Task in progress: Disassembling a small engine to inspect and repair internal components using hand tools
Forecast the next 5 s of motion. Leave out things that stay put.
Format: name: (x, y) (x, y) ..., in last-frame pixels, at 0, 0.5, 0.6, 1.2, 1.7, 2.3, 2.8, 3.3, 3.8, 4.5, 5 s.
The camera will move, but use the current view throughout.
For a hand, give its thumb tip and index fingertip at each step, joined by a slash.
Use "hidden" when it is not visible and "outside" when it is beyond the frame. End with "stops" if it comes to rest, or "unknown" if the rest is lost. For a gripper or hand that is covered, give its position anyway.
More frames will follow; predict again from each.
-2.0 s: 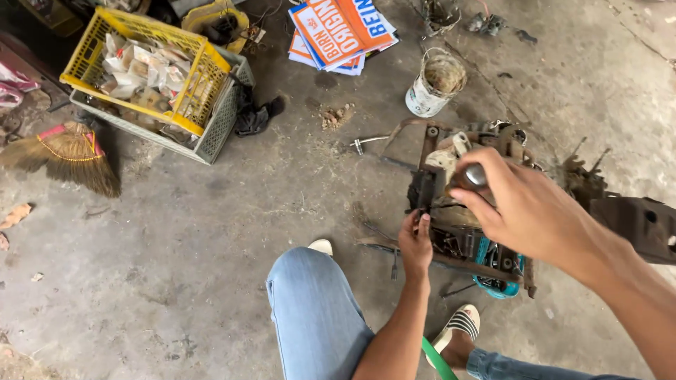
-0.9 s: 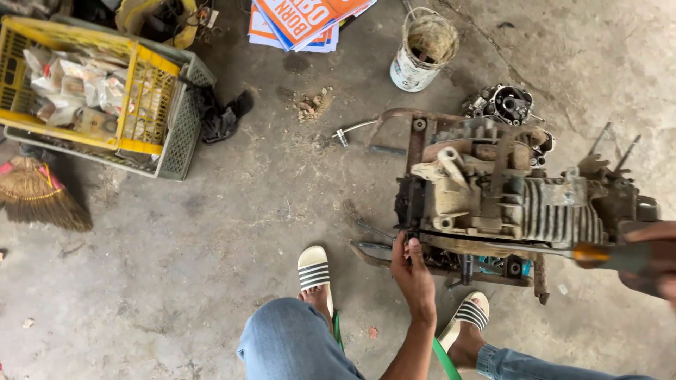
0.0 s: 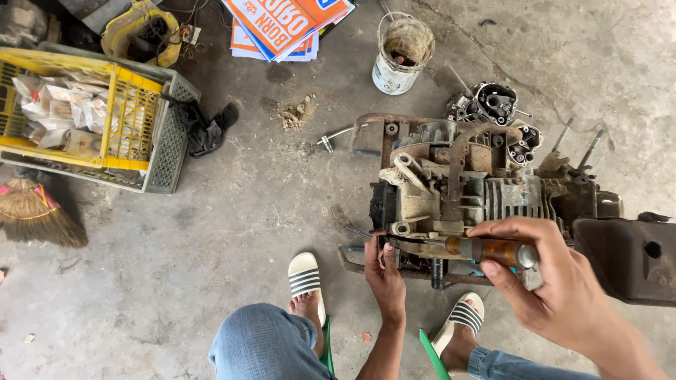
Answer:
screwdriver with orange and black handle: (470, 249) (472, 269) (463, 277) (455, 287) (450, 283) (486, 284) (477, 220) (476, 214) (560, 305) (634, 368) (555, 324)
metal crankcase cover: (431, 250) (431, 248) (439, 249) (454, 248) (455, 249) (445, 249) (441, 245) (439, 244) (439, 244) (411, 233) (403, 220)
left hand: (390, 244)/(391, 232) (390, 243)/(392, 234) (391, 242)/(391, 231) (388, 241)/(389, 230) (390, 240)/(390, 229) (388, 243)/(390, 232) (389, 242)/(391, 233) (388, 243)/(389, 233) (384, 244)/(385, 233) (359, 248)/(353, 233) (356, 230)/(355, 228)
right hand: (486, 269)/(506, 228) (489, 265)/(473, 276) (464, 277)/(460, 285) (454, 325)/(456, 330) (454, 327)/(451, 321) (517, 282)/(501, 289) (514, 168)/(490, 196) (520, 148)/(495, 182) (615, 379)/(669, 374) outside/(673, 371) (596, 348)/(576, 352)

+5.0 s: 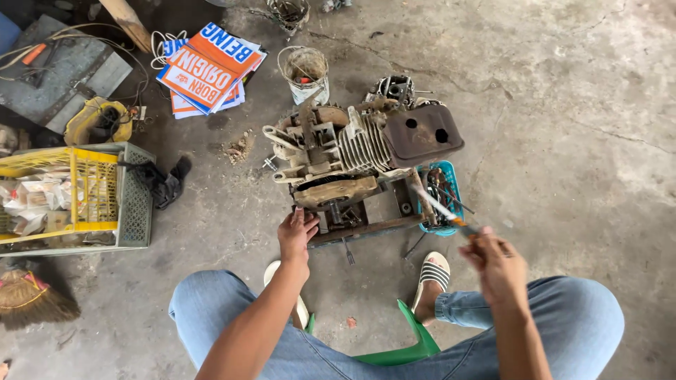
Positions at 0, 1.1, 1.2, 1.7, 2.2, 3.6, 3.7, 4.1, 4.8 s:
screwdriver with orange and black handle: (461, 224) (463, 201) (453, 202) (453, 196) hidden hidden hidden hidden hidden
metal crankcase cover: (336, 191) (330, 190) (331, 192) (342, 191) (346, 185) (345, 179) (349, 181) (345, 183) (344, 187)
left hand: (297, 208)/(302, 210) (296, 208)/(304, 208) (296, 209)/(302, 208) (304, 207)/(309, 207) (307, 202)/(310, 205) (319, 175)/(302, 199) (334, 172)/(301, 196) (320, 175)/(302, 197) (318, 176)/(293, 204)
right hand: (490, 228)/(485, 240) (486, 200)/(484, 207) (465, 210)/(463, 216) (468, 204)/(464, 209) (385, 169)/(393, 186) (371, 163)/(384, 182) (376, 167)/(380, 188) (370, 169)/(380, 182) (367, 173)/(373, 187)

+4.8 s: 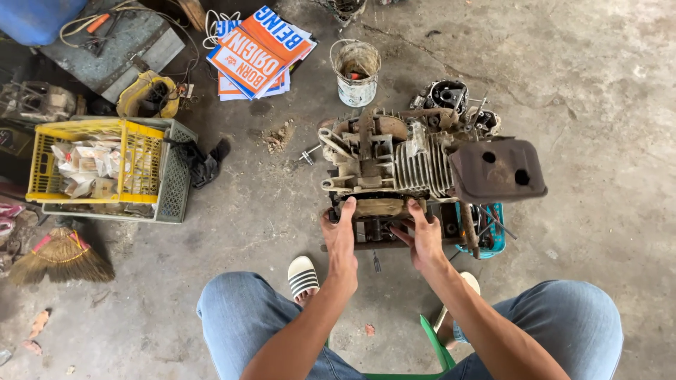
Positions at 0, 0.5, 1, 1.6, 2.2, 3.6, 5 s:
left hand: (356, 196)/(325, 216) (365, 201)/(329, 216) (362, 194)/(336, 212) (373, 194)/(333, 208) (371, 196)/(329, 211) (363, 199)/(334, 216) (391, 184)/(394, 143)
right hand: (407, 195)/(411, 208) (415, 202)/(424, 217) (414, 198)/(425, 212) (419, 199)/(414, 215) (420, 201)/(412, 214) (413, 211)/(418, 228) (406, 182)/(411, 205)

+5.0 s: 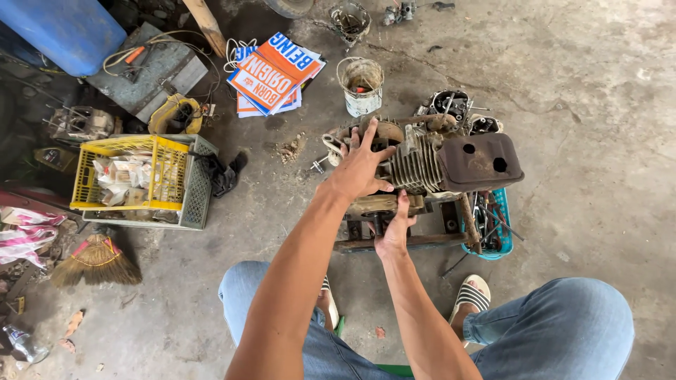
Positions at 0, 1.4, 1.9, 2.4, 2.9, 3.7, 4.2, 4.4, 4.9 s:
left hand: (391, 188)/(393, 149) (389, 187)/(392, 146) (360, 198)/(322, 146) (357, 178)/(330, 145) (355, 177)/(325, 144) (354, 189)/(329, 147) stops
right hand: (405, 185)/(413, 208) (407, 189)/(413, 212) (416, 184)/(398, 205) (416, 186)/(399, 199) (417, 190)/(399, 200) (412, 181)/(401, 198) (419, 185)/(406, 200) stops

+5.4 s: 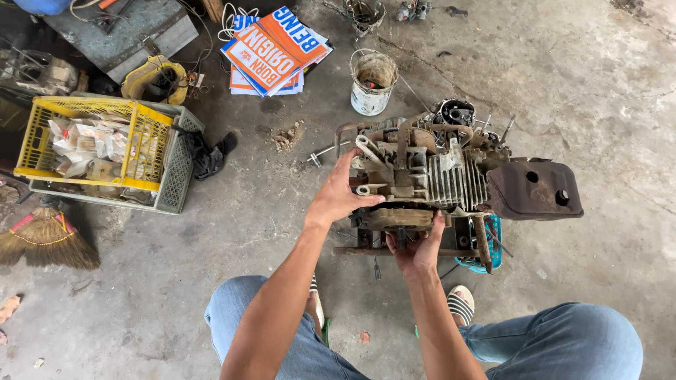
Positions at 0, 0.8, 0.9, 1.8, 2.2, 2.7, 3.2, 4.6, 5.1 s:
left hand: (382, 199)/(359, 150) (391, 204)/(358, 206) (395, 203)/(361, 211) (392, 210)/(360, 218) (398, 207)/(356, 214) (393, 213)/(354, 217) (381, 199)/(348, 202) (390, 210)/(356, 222) (383, 206)/(349, 218)
right hand: (445, 205)/(419, 214) (436, 207)/(427, 221) (436, 207)/(430, 219) (435, 208)/(428, 222) (435, 208)/(417, 224) (437, 207)/(415, 222) (424, 211)/(404, 224) (428, 217)/(414, 227) (430, 222)/(415, 226)

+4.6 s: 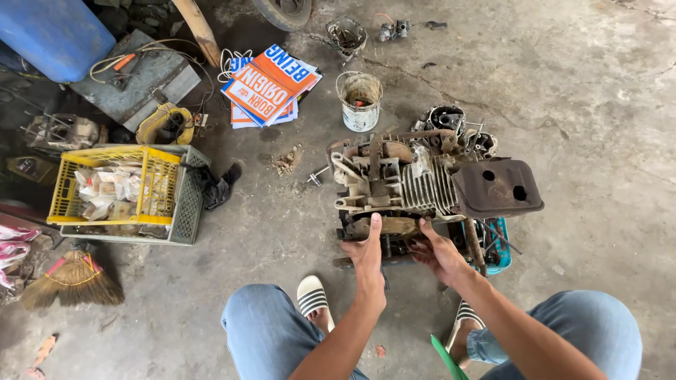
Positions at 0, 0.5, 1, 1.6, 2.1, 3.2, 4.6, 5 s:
left hand: (379, 219)/(353, 235) (372, 217)/(346, 232) (372, 212)/(343, 230) (369, 210)/(341, 227) (374, 210)/(337, 230) (388, 217)/(399, 170) (387, 211)/(396, 168) (386, 209)/(396, 166)
right hand: (423, 223)/(413, 235) (426, 228)/(414, 233) (421, 224)/(418, 236) (418, 223)/(418, 236) (422, 222)/(415, 235) (424, 208)/(386, 229) (420, 211)/(384, 222) (417, 208)/(384, 224)

